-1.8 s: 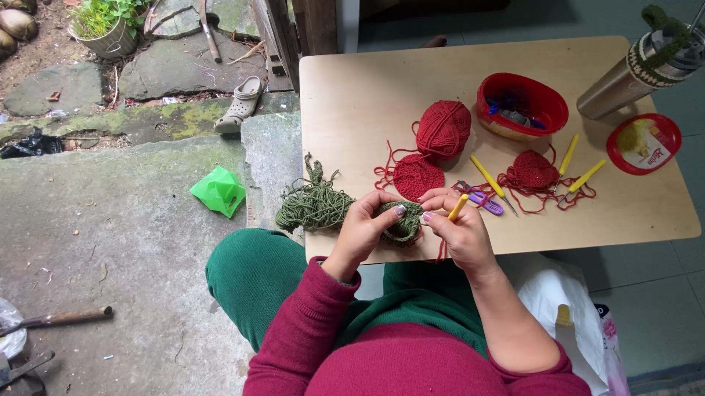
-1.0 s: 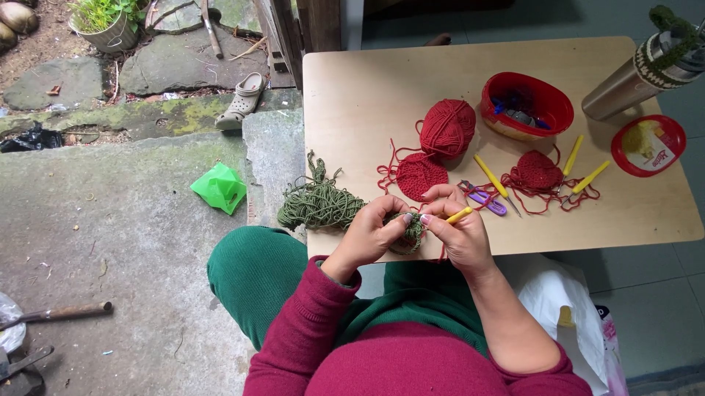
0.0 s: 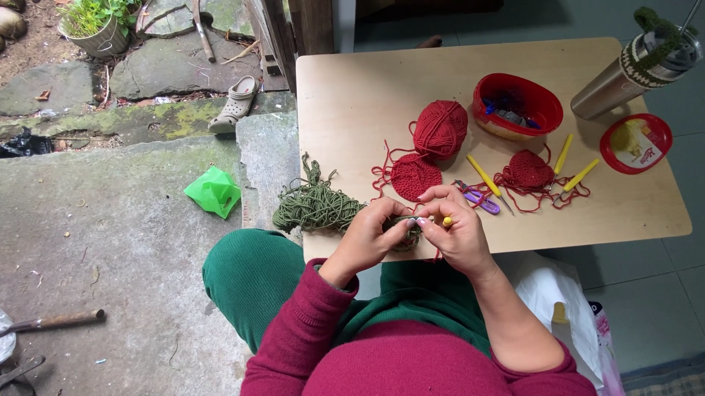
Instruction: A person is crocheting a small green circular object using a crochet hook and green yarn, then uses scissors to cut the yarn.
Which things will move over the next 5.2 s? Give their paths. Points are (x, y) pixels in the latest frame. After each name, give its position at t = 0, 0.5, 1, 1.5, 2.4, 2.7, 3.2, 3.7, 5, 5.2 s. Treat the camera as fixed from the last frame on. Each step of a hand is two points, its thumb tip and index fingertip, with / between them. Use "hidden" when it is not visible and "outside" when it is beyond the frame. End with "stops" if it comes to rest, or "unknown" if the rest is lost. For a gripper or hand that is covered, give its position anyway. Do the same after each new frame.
small green crocheted piece: (409, 229) (411, 235) (414, 232) (416, 235) (422, 239) (421, 237) (426, 235) (423, 242) (421, 238) (423, 236)
yellow crochet hook: (446, 221) (454, 219) (446, 223) (459, 217) (451, 227) (448, 227) (462, 220) (455, 230) stops
left hand: (410, 224)/(410, 216) (412, 225)/(417, 224) (416, 230)/(415, 221) (413, 227)/(417, 224) (418, 236)/(421, 231) (417, 235)/(418, 230) (422, 238)/(423, 226) stops
right hand: (418, 223)/(417, 217) (422, 225)/(420, 226) (422, 226)/(421, 224) (425, 229)/(425, 232) (424, 227)/(425, 230) (423, 229)/(424, 229) (433, 225)/(430, 228) (427, 230)/(428, 233) (429, 228)/(428, 229) (424, 233)/(425, 230)

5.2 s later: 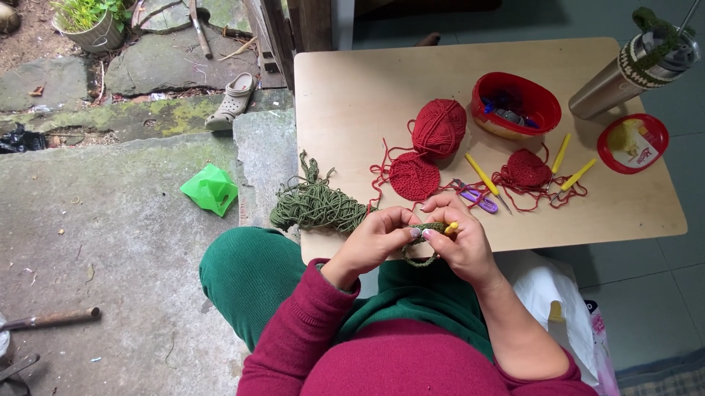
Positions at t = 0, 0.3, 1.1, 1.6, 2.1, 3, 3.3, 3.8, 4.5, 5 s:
yellow crochet hook: (449, 229) (459, 226) (455, 227) (461, 227) (465, 225) (462, 225) stops

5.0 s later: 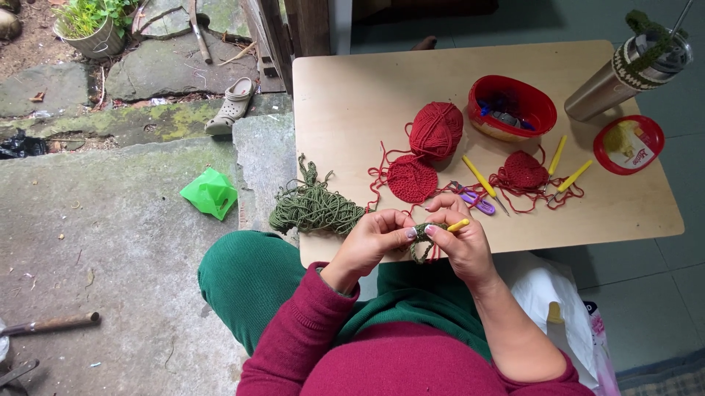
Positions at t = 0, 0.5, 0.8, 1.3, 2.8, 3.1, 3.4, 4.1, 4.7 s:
yellow crochet hook: (456, 225) (463, 222) (458, 227) (461, 231) (468, 231) (472, 226) (462, 225) (456, 229) (466, 233)
left hand: (419, 235)/(417, 231) (417, 230)/(419, 228) (417, 236)/(416, 231) (417, 235)/(422, 233) (420, 236)/(423, 232) (415, 237)/(423, 225) (418, 232)/(417, 216) (418, 233)/(422, 220) (418, 226)/(420, 225)

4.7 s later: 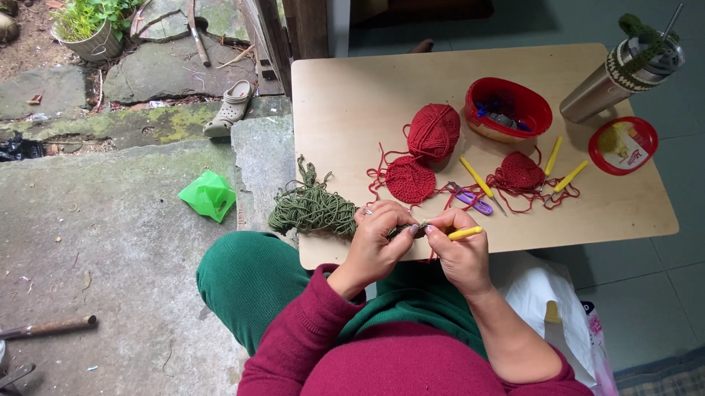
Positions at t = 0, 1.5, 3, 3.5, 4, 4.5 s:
small green crocheted piece: (414, 230) (408, 205) (413, 198) (409, 208) (410, 212) (412, 216)
yellow crochet hook: (463, 233) (454, 215) (474, 202) (451, 212) (457, 211) (450, 218)
left hand: (416, 226)/(418, 226) (394, 207)/(394, 196) (401, 207)/(392, 188) (401, 208)/(397, 194) (404, 211)/(402, 199) (411, 218)/(410, 208)
right hand: (422, 228)/(424, 223) (419, 219)/(421, 204) (428, 201)/(430, 191) (418, 211)/(419, 201) (419, 210)/(418, 202) (415, 217)/(413, 206)

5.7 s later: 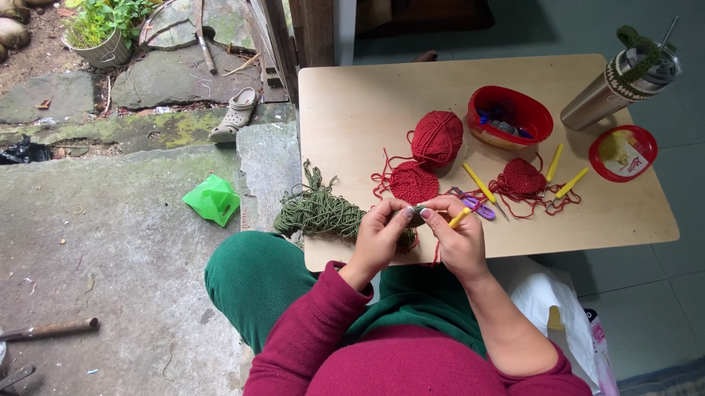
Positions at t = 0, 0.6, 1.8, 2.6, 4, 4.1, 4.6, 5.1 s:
small green crocheted piece: (416, 215) (411, 209) (393, 195) (388, 194) (396, 211) stops
yellow crochet hook: (459, 217) (460, 211) (444, 192) (438, 184) (432, 206) (434, 208) (438, 215) (505, 185)
left hand: (410, 212)/(413, 209) (404, 208)/(402, 193) (381, 200)/(373, 191) (371, 200)/(373, 199) (392, 211)/(399, 198) (392, 210)/(400, 196) (389, 207)/(395, 199) (393, 205)/(399, 192)
right hand: (423, 209)/(421, 204) (420, 215)/(421, 209) (412, 210)/(411, 204) (407, 194)/(406, 189) (399, 210)/(397, 206) (398, 209)/(396, 205) (412, 207)/(409, 206) (505, 200)/(512, 190)

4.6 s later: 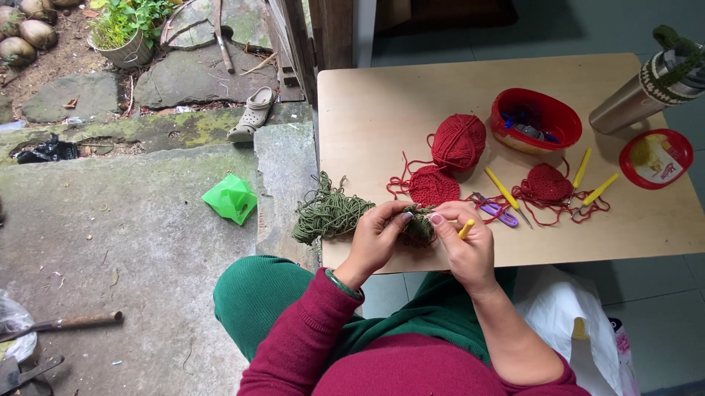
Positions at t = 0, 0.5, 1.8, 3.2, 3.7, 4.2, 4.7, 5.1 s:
yellow crochet hook: (465, 229) (531, 193) (526, 184) stops
purple thread scissors: (496, 211) (496, 211) (514, 234) (445, 233) stops
left hand: (409, 214)/(416, 206) (414, 212)/(420, 199) (415, 210)/(418, 198) (418, 208)/(419, 199) (424, 213)/(429, 204) (426, 219)/(434, 209) stops
right hand: (434, 215)/(431, 214) (529, 206)/(537, 197) (518, 245)/(523, 228) (449, 219)/(430, 211) (444, 216)/(427, 224) (450, 215)/(427, 225) stops

